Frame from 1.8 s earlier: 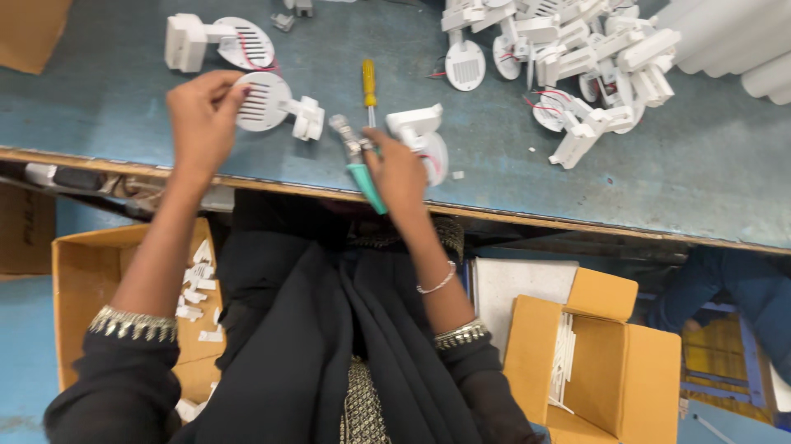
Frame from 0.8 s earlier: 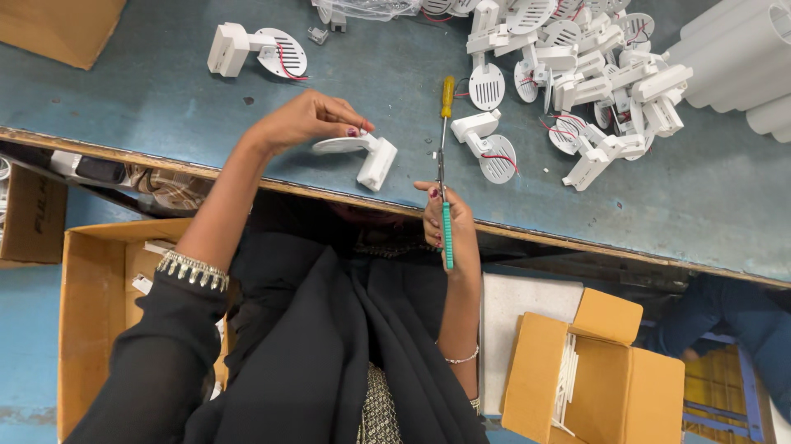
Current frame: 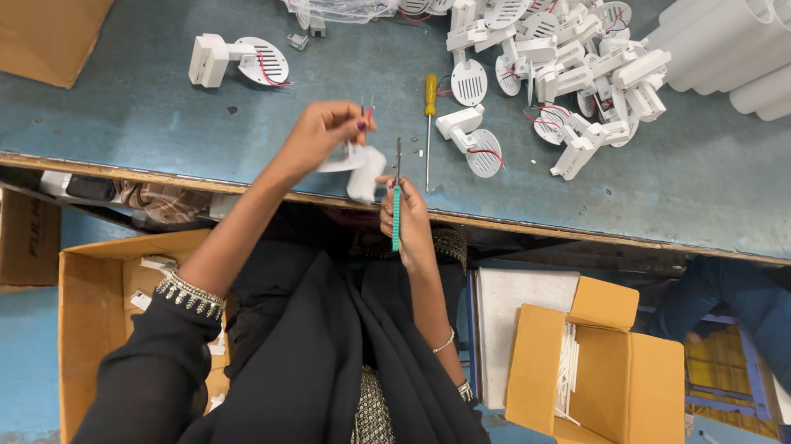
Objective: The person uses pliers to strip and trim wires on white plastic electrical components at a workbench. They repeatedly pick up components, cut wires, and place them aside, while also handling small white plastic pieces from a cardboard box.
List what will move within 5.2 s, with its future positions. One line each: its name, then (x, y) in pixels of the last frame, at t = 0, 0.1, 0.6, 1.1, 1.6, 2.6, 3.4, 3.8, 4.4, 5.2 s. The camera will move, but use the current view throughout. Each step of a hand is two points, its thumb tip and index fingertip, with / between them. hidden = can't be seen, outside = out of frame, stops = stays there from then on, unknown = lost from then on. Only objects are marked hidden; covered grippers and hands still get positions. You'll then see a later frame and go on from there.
green-handled wire stripper pliers: (397, 197) (396, 202) (438, 192) (437, 188) (433, 186) (435, 181) (420, 211) (420, 212) (418, 214) (449, 208)
white plastic fixture with slotted disc: (356, 163) (346, 136) (369, 123) (367, 125) (367, 127) (372, 129) (374, 129) (374, 130) (374, 132) (361, 141)
left hand: (368, 123)/(374, 129) (368, 109)/(378, 109) (402, 170)/(403, 173) (402, 178)/(402, 184) (410, 176)/(409, 178) (405, 171)/(404, 173) (397, 164)/(397, 173) (399, 163)/(401, 171) (396, 167)/(399, 177) (381, 150)/(384, 156)
right hand: (391, 184)/(378, 182) (391, 190)/(380, 188) (429, 173)/(424, 172) (426, 169)/(423, 173) (423, 165)/(416, 170) (421, 163)/(416, 169) (405, 231)/(400, 177) (403, 222)/(400, 177) (442, 218)/(402, 178) (465, 195)/(432, 178)

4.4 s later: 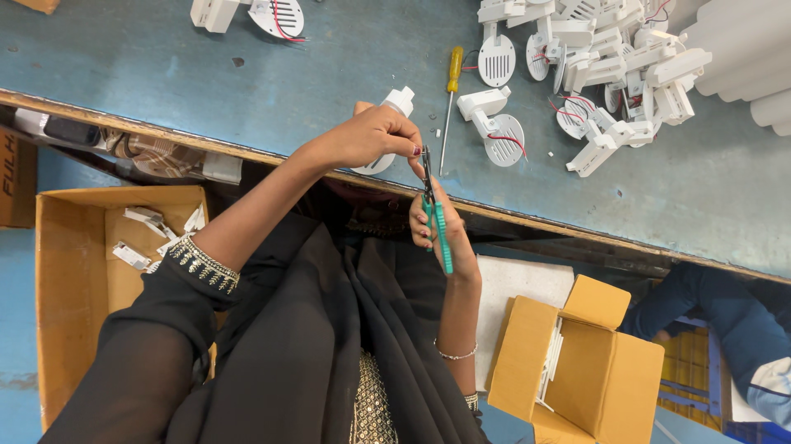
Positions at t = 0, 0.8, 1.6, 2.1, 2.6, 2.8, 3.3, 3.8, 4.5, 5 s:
green-handled wire stripper pliers: (434, 207) (465, 202) (524, 226) (540, 232) (525, 225) (486, 201) (460, 165) (460, 161) (466, 158) (454, 186)
white plastic fixture with slotted disc: (394, 109) (376, 117) (305, 36) outside stops
white plastic fixture with slotted disc: (493, 125) (493, 125) (493, 125) (497, 116) (421, 110) (388, 107) (362, 120) (355, 121) stops
left hand: (414, 151)/(415, 162) (399, 130)/(401, 136) unknown
right hand: (463, 217)/(418, 164) (485, 191)/(450, 167) (531, 216)/(517, 189) (548, 227)/(534, 200) (515, 223)/(518, 190) (470, 192)/(470, 167) (443, 143)/(437, 143) (443, 140)/(438, 138) (442, 139)/(434, 143) (431, 181)/(432, 155)

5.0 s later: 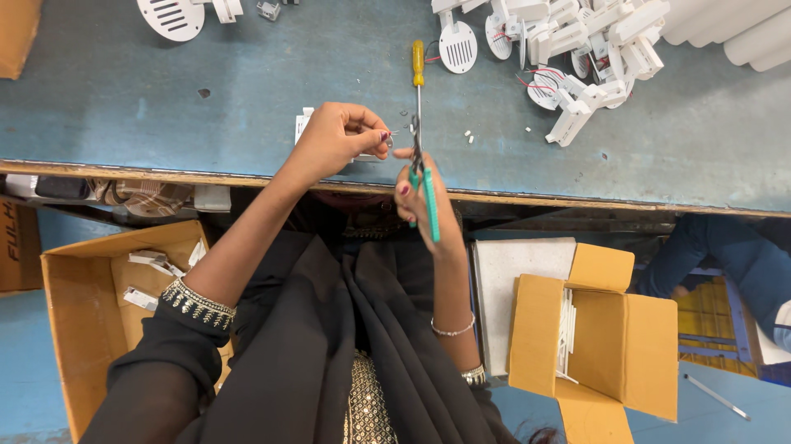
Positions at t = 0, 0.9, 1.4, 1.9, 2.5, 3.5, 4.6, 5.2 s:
green-handled wire stripper pliers: (421, 179) (403, 182) (434, 153) (439, 147) (444, 146) (402, 190) stops
white plastic fixture with slotted disc: (315, 132) (314, 134) (313, 135) (313, 135) (312, 134) (328, 145) stops
right hand: (397, 178)/(396, 152) (380, 178)/(378, 157) (400, 145)/(390, 138) (401, 135)/(395, 140) (408, 139)/(406, 136) (374, 214)/(383, 147) (398, 191)/(381, 154) (407, 180)/(379, 160)

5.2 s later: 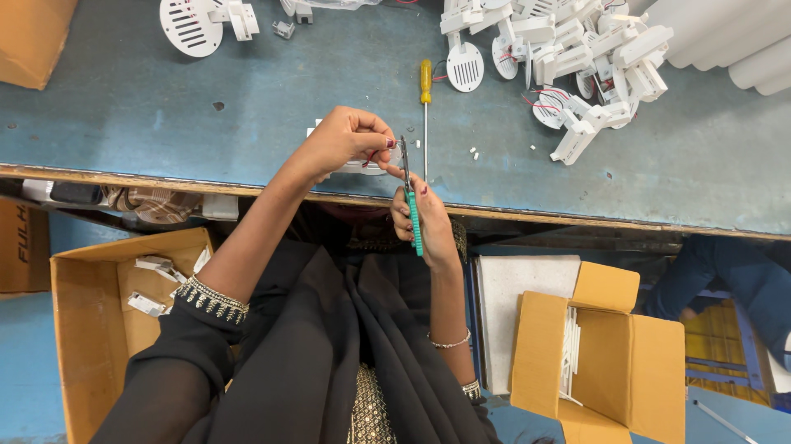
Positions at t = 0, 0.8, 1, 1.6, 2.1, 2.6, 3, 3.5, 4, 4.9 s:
green-handled wire stripper pliers: (410, 197) (415, 198) (415, 198) (439, 194) (489, 201) (539, 219) (553, 262) (573, 284) (514, 259) (449, 216)
white plastic fixture with slotted disc: (204, 23) (204, 23) (204, 23) (204, 23) (204, 23) (143, 30) (136, 41) stops
white plastic fixture with slotted disc: (340, 154) (338, 153) (337, 153) (339, 153) (245, 78) (233, 14) (222, 24) stops
white plastic fixture with slotted disc: (462, 53) (462, 53) (462, 53) (462, 53) (462, 53) (462, 53) (462, 53) (481, 33) (438, 54) (337, 102)
left hand: (387, 141)/(391, 146) (390, 144)/(389, 151) (388, 146)/(388, 153) (385, 146)/(387, 151) (207, 13)/(213, 7) (202, 51)/(208, 11) (438, 72)/(435, 49) (467, 7)/(463, 9) unknown
right hand: (416, 188)/(389, 168) (428, 190)/(394, 162) (426, 203)/(394, 162) (431, 190)/(423, 159) (496, 194)/(482, 172) (524, 222)/(537, 190) (538, 263)/(550, 228) (560, 287)/(568, 252) (502, 263)/(509, 225) (431, 219)/(438, 179)

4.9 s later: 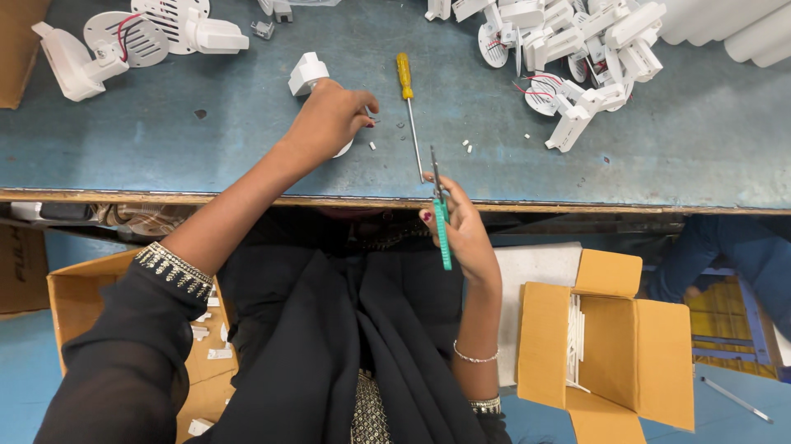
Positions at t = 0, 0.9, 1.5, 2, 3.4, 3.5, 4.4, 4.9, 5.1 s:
green-handled wire stripper pliers: (440, 210) (380, 133) (404, 138) (391, 182) (383, 196) stops
white plastic fixture with slotted disc: (319, 99) (302, 95) (305, 104) (311, 118) (312, 126) stops
left hand: (372, 118)/(371, 111) (358, 136)/(361, 133) (358, 138)/(362, 141) (354, 138)/(359, 146) (353, 143)/(359, 156) stops
right hand: (421, 214)/(427, 172) (365, 129)/(366, 128) (378, 132)/(380, 137) (374, 187)/(368, 150) (394, 176)/(361, 162) (390, 187)/(360, 161) (366, 201)/(355, 175) (381, 186)/(359, 166) (366, 214)/(360, 162)

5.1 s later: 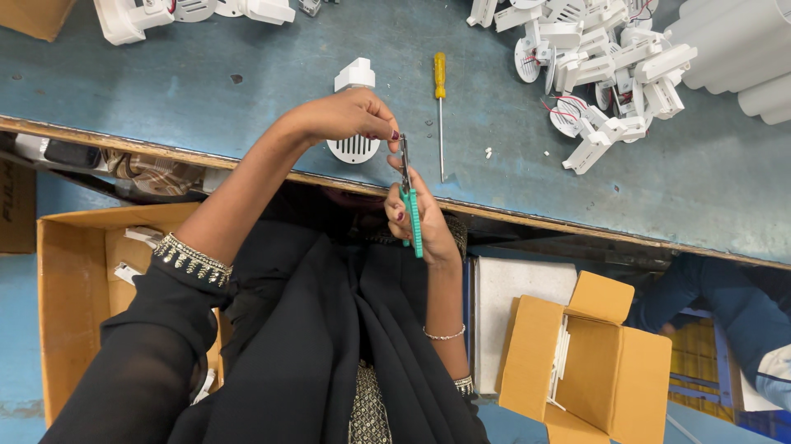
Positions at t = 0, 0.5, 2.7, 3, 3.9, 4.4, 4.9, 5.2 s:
green-handled wire stripper pliers: (409, 195) (410, 192) (545, 222) (533, 216) (531, 221) (479, 206) (455, 191) (460, 190)
white plastic fixture with slotted disc: (353, 112) (355, 113) (285, 20) stops
white plastic fixture with slotted disc: (557, 49) (557, 49) (552, 47) (527, 82) (507, 42) (387, 131) (386, 147) (386, 149)
left hand: (391, 137)/(391, 149) (393, 136)/(394, 149) (518, 7)/(509, 8) unknown
right hand: (395, 210)/(392, 157) (415, 185)/(395, 151) (568, 214)/(541, 196) (557, 207)/(527, 191) (553, 210)/(522, 197) (464, 216)/(462, 180) (439, 175)/(433, 169) (443, 171)/(439, 169)

